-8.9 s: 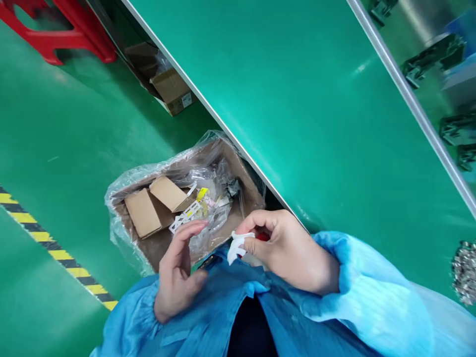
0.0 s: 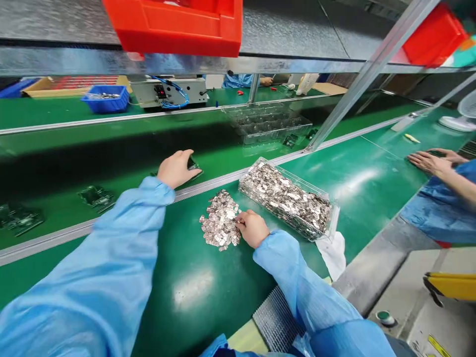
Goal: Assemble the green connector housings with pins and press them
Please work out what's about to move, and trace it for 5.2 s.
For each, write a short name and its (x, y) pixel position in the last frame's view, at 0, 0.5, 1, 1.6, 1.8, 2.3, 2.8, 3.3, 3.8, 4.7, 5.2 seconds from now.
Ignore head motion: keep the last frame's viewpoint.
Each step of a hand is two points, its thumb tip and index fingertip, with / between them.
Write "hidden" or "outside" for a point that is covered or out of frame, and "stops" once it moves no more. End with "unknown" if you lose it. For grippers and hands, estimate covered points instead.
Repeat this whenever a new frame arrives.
green connector housing: (193, 165) hidden hidden (264, 303) (266, 309) (266, 320) (270, 339) (288, 300) (301, 295) (306, 305) (299, 304)
small metal contact pin: hidden (245, 232) outside (273, 311) (273, 315) hidden hidden hidden hidden hidden hidden
right hand: (237, 223)/(233, 222) (248, 236)/(245, 232) outside/(312, 356) (275, 310)/(273, 313) (273, 312)/(272, 317) (273, 319)/(273, 320) (274, 343)/(284, 346) (304, 343)/(289, 345) (293, 332)/(286, 349) (311, 309)/(309, 310) (316, 336)/(331, 304)

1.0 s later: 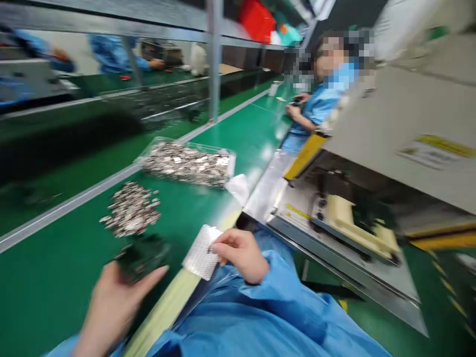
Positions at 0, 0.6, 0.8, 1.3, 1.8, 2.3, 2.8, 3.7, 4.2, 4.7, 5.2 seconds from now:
green connector housing: hidden (183, 243) (184, 245) (185, 251) (188, 261) (201, 229) (214, 222) (218, 225) (212, 227) (457, 277) (380, 219)
green connector housing: (366, 215) (366, 215) (366, 215) (366, 215) (366, 215) (366, 215) (366, 215) (366, 215) (366, 215) (366, 215) (325, 209)
small metal contact pin: (210, 249) (191, 243) (191, 246) hidden hidden hidden hidden hidden hidden hidden hidden
right hand: (210, 246)/(214, 248) (193, 241)/(193, 244) (191, 244)/(191, 248) (189, 247)/(192, 248) (189, 260)/(201, 258) (223, 250)/(220, 261) (219, 250)/(221, 265) (220, 225)/(219, 227) (222, 238)/(229, 213) (454, 300)/outside (387, 224)/(394, 209)

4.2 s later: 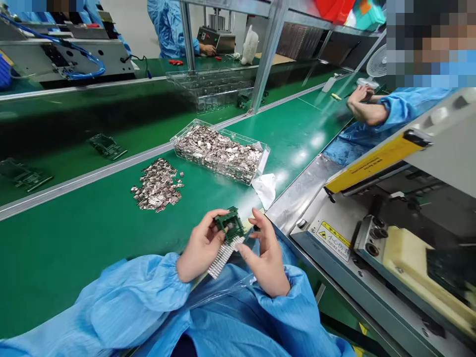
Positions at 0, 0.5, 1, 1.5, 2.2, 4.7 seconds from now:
green connector housing: (230, 225) outside outside (420, 221) (404, 211) hidden
green connector housing: hidden outside (453, 274) (391, 278) (341, 251) hidden
left hand: (230, 233)/(232, 217) (475, 334)/outside (442, 287)/(419, 236) (373, 289)/(375, 256) (325, 259)/(330, 231) (158, 131)/(143, 119)
right hand: (239, 242)/(252, 215) outside outside (462, 243)/(471, 216) (414, 220)/(397, 197) unknown

